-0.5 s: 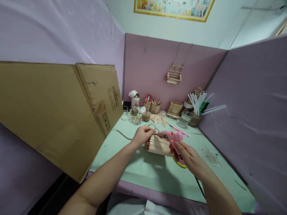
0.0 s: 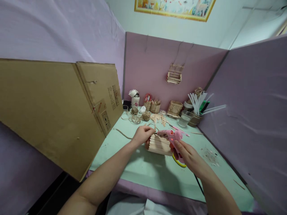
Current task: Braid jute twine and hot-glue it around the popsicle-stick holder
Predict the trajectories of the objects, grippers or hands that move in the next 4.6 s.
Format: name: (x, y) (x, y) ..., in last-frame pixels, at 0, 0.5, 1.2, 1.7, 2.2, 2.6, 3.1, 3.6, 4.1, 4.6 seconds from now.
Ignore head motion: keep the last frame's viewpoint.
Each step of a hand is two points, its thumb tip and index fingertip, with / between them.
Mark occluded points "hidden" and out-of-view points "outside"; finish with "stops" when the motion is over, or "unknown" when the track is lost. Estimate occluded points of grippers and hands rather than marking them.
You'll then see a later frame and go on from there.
pink hot glue gun: (175, 139) (174, 139) (175, 140) (175, 141) (174, 142) (174, 142) (173, 144) stops
right hand: (173, 139)/(173, 152) (173, 139)/(174, 153) (174, 140)/(174, 153) (174, 141)/(176, 156) (174, 143)/(176, 158) (174, 144)/(176, 160) (173, 145)/(176, 160) (173, 147)/(176, 161) (174, 148)/(176, 162) (173, 149)/(177, 163)

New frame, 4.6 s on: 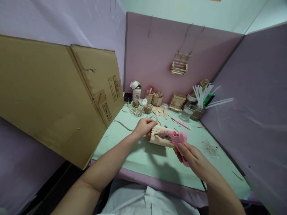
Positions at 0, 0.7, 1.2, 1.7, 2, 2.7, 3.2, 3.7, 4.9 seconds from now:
pink hot glue gun: (178, 139) (179, 142) (179, 142) (215, 147) (208, 159) (210, 162) stops
braided jute twine: (157, 120) (157, 120) (157, 120) (157, 120) (157, 119) (155, 118) (164, 129) (158, 139) (156, 144)
left hand: (157, 122)/(158, 126) (156, 123)/(158, 126) (157, 122)/(157, 126) (157, 122)/(157, 126) (157, 121)/(156, 126) (153, 113)/(157, 124) (153, 113)/(158, 125) (154, 114)/(158, 125) (155, 114)/(158, 125)
right hand: (176, 142)/(178, 155) (177, 144)/(178, 158) (177, 146)/(178, 160) (208, 150)/(212, 160) (207, 159)/(213, 163) (154, 117)/(154, 121) (161, 130)/(160, 130) (157, 139)/(155, 136) (156, 144)/(155, 143)

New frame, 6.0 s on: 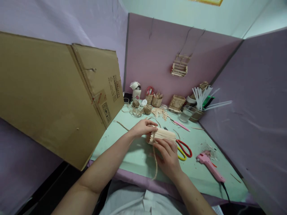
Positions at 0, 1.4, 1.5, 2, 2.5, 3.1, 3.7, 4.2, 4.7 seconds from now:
popsicle-stick holder: (163, 136) (163, 133) (163, 133) (159, 130) (162, 135) (161, 135) (161, 135) (160, 133) (160, 129)
braided jute twine: (153, 146) (150, 134) (150, 134) (155, 125) (160, 135) (160, 136) (160, 136) (159, 124) (160, 132)
left hand: (159, 130)/(158, 126) (159, 126)/(156, 128) (160, 128)/(157, 129) (158, 129)/(156, 128) (159, 144)/(158, 116) (163, 141)/(160, 117) unknown
right hand: (155, 149)/(154, 144) (158, 137)/(172, 126) (158, 137)/(173, 126) (154, 145)/(172, 131) (164, 143)/(180, 127) (166, 140)/(178, 124) (163, 141)/(176, 124) (162, 139)/(179, 121) (165, 134)/(170, 128)

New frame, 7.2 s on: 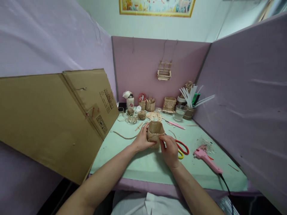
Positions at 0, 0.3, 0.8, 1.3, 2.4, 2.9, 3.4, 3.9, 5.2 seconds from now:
braided jute twine: (157, 135) (157, 135) (157, 136) (155, 131) (155, 134) (155, 135) (155, 134) (152, 126) (154, 123)
left hand: (155, 143)/(149, 122) (155, 143)/(149, 122) (157, 143)/(149, 122) (156, 141)/(151, 121) (157, 136)/(157, 132) (157, 137)/(158, 132) (158, 137)/(156, 127) (152, 130)/(146, 118) (152, 130)/(150, 130)
right hand: (162, 139)/(159, 139) (162, 140)/(159, 140) (160, 139)/(157, 140) (162, 139)/(169, 128) (155, 140)/(168, 126) (154, 141)/(167, 126) (153, 139)/(168, 125) (148, 133)/(165, 121) (153, 132)/(168, 124)

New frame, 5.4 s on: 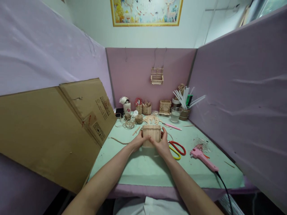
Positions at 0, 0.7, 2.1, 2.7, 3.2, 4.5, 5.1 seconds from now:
right hand: (149, 137)/(162, 126) (155, 132)/(153, 131) (155, 135)/(165, 124) (151, 135)/(166, 124) (149, 137)/(164, 125) (151, 138)/(166, 125) (152, 139)/(166, 126)

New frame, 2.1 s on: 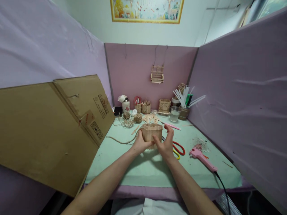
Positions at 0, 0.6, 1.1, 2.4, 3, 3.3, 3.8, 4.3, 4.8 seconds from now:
popsicle-stick holder: (152, 135) (154, 136) (152, 137) (153, 137) (153, 137) (152, 137) (152, 137) (151, 138) (151, 141)
braided jute twine: (150, 129) (152, 128) (149, 130) (146, 128) (145, 127) (145, 128) (145, 128) (145, 129) (147, 131)
left hand: (156, 141)/(146, 130) (152, 138)/(148, 126) (150, 131)/(147, 126) (145, 127)/(144, 125) (144, 127)/(142, 129) (144, 127)/(142, 128) (142, 126)/(141, 128) (142, 127)/(141, 128) (144, 129)/(146, 125)
right hand: (155, 135)/(165, 125) (150, 135)/(166, 124) (148, 137)/(164, 125) (151, 138)/(166, 125) (151, 139)/(166, 126) (151, 139)/(165, 126) (152, 139)/(165, 125) (152, 140)/(165, 125) (156, 142)/(163, 125)

